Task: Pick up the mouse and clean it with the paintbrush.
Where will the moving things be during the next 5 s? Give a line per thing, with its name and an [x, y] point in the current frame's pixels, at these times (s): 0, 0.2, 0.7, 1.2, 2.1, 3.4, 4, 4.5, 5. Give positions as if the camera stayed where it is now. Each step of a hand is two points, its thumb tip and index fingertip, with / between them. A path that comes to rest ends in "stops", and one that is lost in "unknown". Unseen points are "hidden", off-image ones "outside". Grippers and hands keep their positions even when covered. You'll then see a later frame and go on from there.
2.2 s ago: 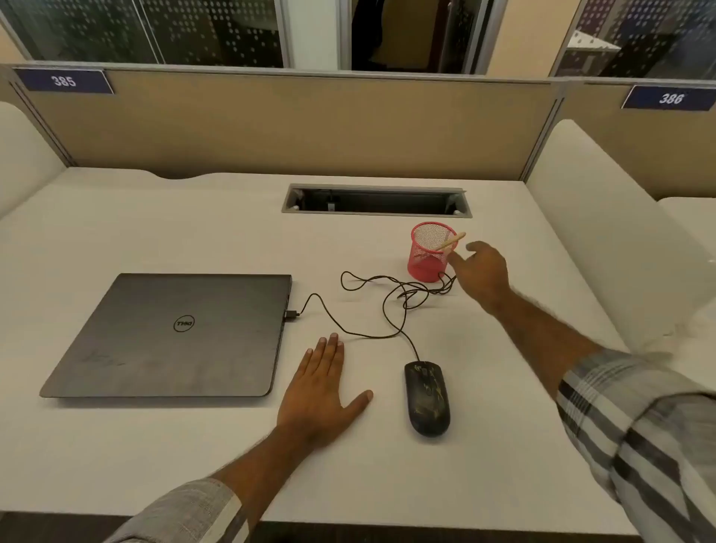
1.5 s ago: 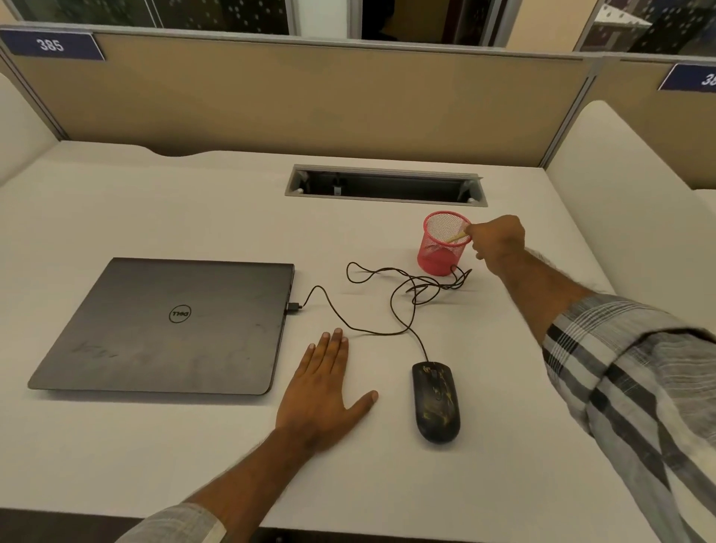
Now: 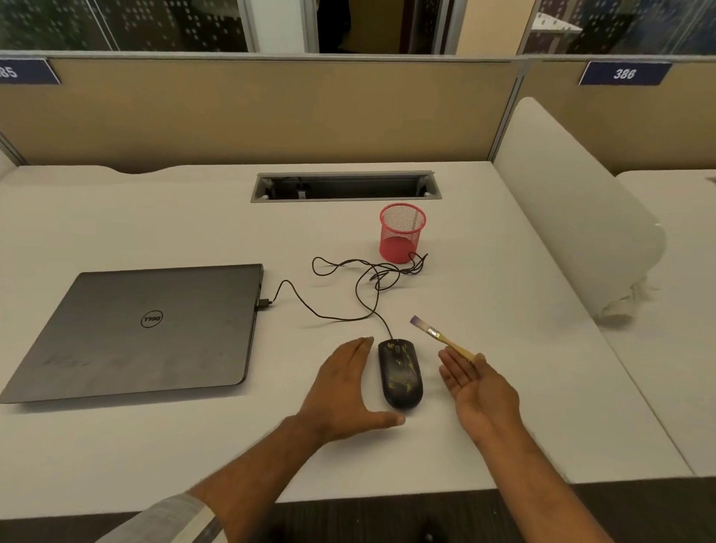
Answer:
wooden paintbrush with purple bristles: [444, 339] [444, 333] [442, 327] [430, 321] [385, 334] [490, 434] outside outside outside
black wired mouse: [401, 373] [401, 373] [401, 373] [397, 369] [342, 382] [387, 490] [366, 520] outside outside
left hand: [403, 414]/[369, 333] [408, 416]/[373, 331] [410, 412]/[380, 333] [410, 410]/[379, 334] [351, 431]/[339, 338] outside/[369, 430] outside/[350, 448] outside/[339, 467] outside/[348, 481]
right hand: [474, 355]/[455, 351] [463, 356]/[455, 352] [452, 354]/[439, 358] [443, 350]/[427, 354] [395, 368]/[380, 368] [525, 441]/[511, 426] [511, 520]/[498, 514] [500, 541]/outside outside

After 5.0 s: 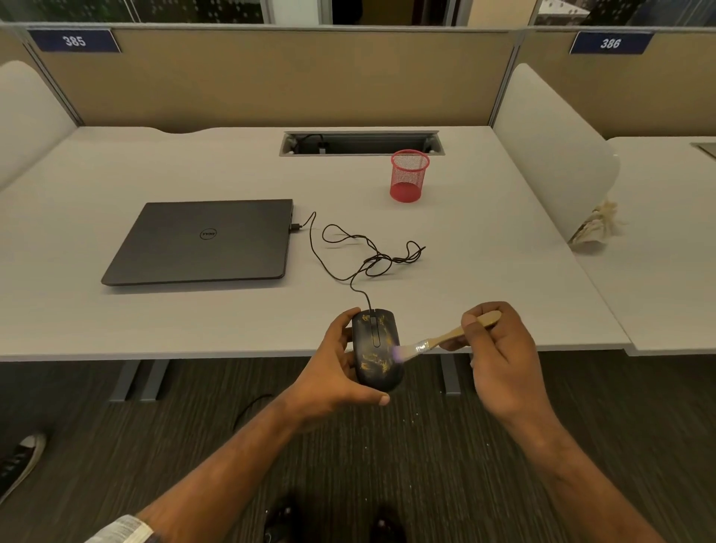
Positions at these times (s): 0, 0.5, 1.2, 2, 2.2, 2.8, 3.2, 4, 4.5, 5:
wooden paintbrush with purple bristles: [447, 336] [453, 332] [443, 326] [447, 323] [438, 330] [446, 316] [442, 312] [438, 323] [447, 327] [454, 322]
black wired mouse: [377, 349] [373, 356] [375, 356] [379, 364] [384, 365] [389, 369] [393, 372] [390, 383] stops
left hand: [385, 408]/[368, 313] [381, 411]/[363, 318] [380, 410]/[364, 318] [386, 421]/[368, 325] [393, 424]/[374, 325] [397, 427]/[377, 326] [403, 429]/[381, 327] [396, 441]/[378, 338] [395, 447]/[379, 343] [401, 446]/[384, 341]
right hand: [469, 314]/[462, 321] [471, 309]/[464, 314] [457, 304]/[452, 307] [463, 303]/[459, 303] [452, 308]/[449, 309] [463, 295]/[458, 297] [459, 287]/[455, 289] [457, 299]/[450, 302] [464, 303]/[459, 306] [469, 298]/[464, 304]

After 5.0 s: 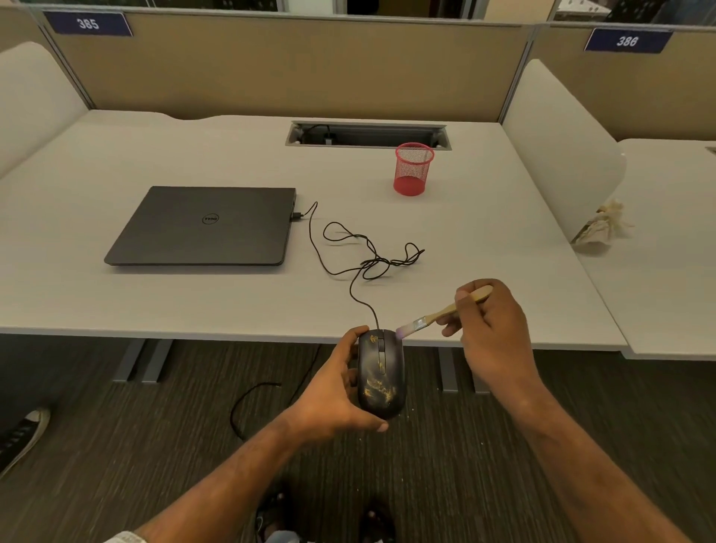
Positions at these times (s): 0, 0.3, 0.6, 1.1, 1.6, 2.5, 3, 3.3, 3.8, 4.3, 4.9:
wooden paintbrush with purple bristles: [444, 312] [454, 318] [448, 331] [448, 331] [434, 346] [448, 339] [437, 321] [443, 314] [427, 314] [429, 311] [451, 313]
black wired mouse: [381, 374] [376, 366] [375, 358] [373, 351] [373, 345] [371, 342] [370, 346] [370, 347] [384, 344] [385, 343] [377, 339]
left hand: [386, 432]/[375, 330] [383, 423]/[368, 325] [381, 415]/[366, 319] [379, 405]/[364, 313] [378, 398]/[362, 308] [377, 396]/[359, 305] [378, 397]/[362, 307] [376, 399]/[360, 308] [385, 395]/[371, 312] [354, 329]/[373, 318] [352, 331]/[372, 330]
right hand: [461, 289]/[455, 295] [471, 295]/[466, 300] [467, 311]/[459, 314] [468, 314]/[458, 316] [451, 330]/[444, 330] [461, 325]/[455, 324] [455, 306]/[446, 305] [459, 297]/[454, 298] [455, 310]/[446, 304] [457, 308]/[448, 302] [478, 309]/[463, 299]

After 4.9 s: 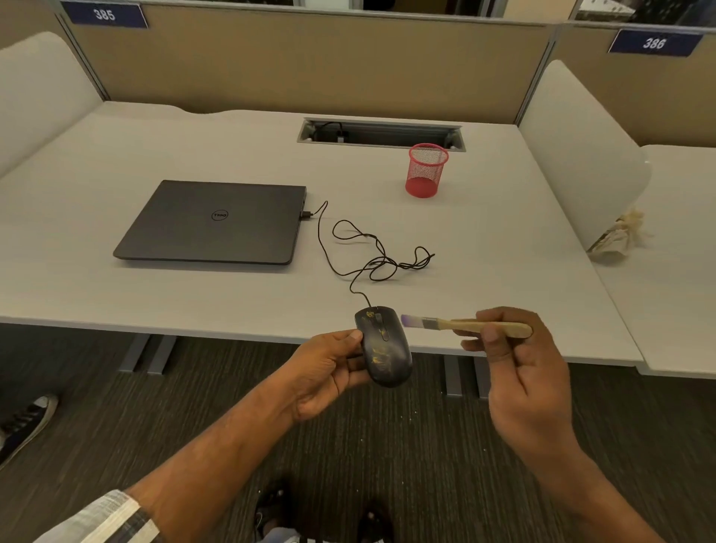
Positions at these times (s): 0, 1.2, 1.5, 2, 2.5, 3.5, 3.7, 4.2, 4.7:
wooden paintbrush with purple bristles: [465, 326] [409, 378] [407, 375] [390, 371] [404, 355] [423, 336] [418, 371] [424, 352] [441, 331]
black wired mouse: [385, 346] [392, 340] [390, 338] [388, 338] [385, 336] [383, 336] [381, 333] [382, 330] [382, 337]
right hand: [494, 324]/[478, 312] [421, 402]/[406, 379] [415, 399]/[401, 373] [401, 402]/[382, 379] [412, 381]/[397, 356] [440, 352]/[422, 331] [431, 384]/[412, 367] [440, 369]/[420, 345] [454, 344]/[441, 324]

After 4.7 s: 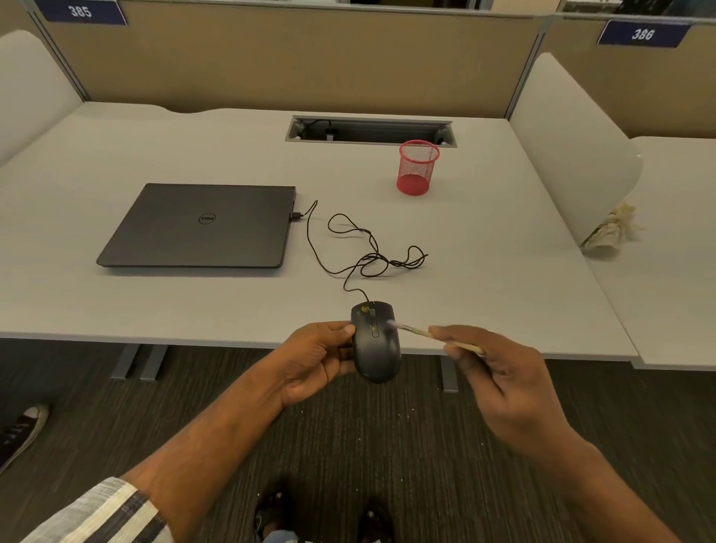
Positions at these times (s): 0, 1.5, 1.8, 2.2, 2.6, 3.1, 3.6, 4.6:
wooden paintbrush with purple bristles: [435, 337] [452, 341] [453, 335] [404, 352] [386, 336] [386, 325] [381, 311] [380, 310]
black wired mouse: [376, 341] [369, 350] [379, 354] [387, 362] [391, 379] [384, 370] [383, 368] [388, 385]
left hand: [350, 335]/[368, 332] [373, 364]/[376, 338] [380, 389]/[378, 354] [387, 399]/[386, 366] [388, 417]/[390, 385] [378, 409]/[382, 377] [377, 407]/[379, 374] [381, 425]/[384, 389]
right hand: [449, 350]/[435, 330] [475, 349]/[456, 333] [477, 341]/[460, 323] [406, 338]/[402, 337] [389, 321]/[383, 322] [392, 312]/[386, 314] [387, 300]/[380, 299] [384, 289]/[381, 290]

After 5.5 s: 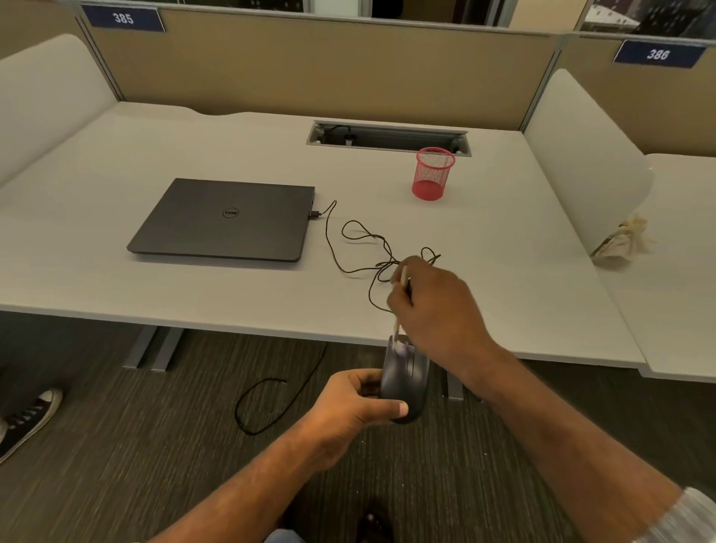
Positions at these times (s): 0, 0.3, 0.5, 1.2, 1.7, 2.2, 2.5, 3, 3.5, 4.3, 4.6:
wooden paintbrush with purple bristles: [399, 311] [417, 293] [417, 302] [394, 306] [399, 320] [412, 310] [414, 287] [423, 318] [423, 300] [424, 298] [415, 314]
black wired mouse: [405, 377] [402, 374] [402, 371] [406, 375] [403, 371] [397, 370] [394, 371] [386, 364] [390, 363] [393, 363] [388, 356]
left hand: [404, 410]/[405, 380] [402, 408]/[402, 379] [401, 404]/[401, 375] [406, 409]/[406, 380] [401, 405]/[401, 375] [395, 406]/[394, 376] [393, 407]/[392, 379] [385, 398]/[384, 371] [387, 398]/[387, 370] [390, 398]/[389, 368] [389, 387]/[386, 354]
right hand: [392, 279]/[395, 280] [416, 261]/[418, 261] [413, 271]/[415, 272] [398, 273]/[396, 277] [391, 290]/[393, 298] [409, 280]/[410, 288] [421, 267]/[420, 270] [430, 300]/[426, 304] [433, 283]/[430, 286] [434, 277]/[432, 282] [421, 304]/[417, 304]

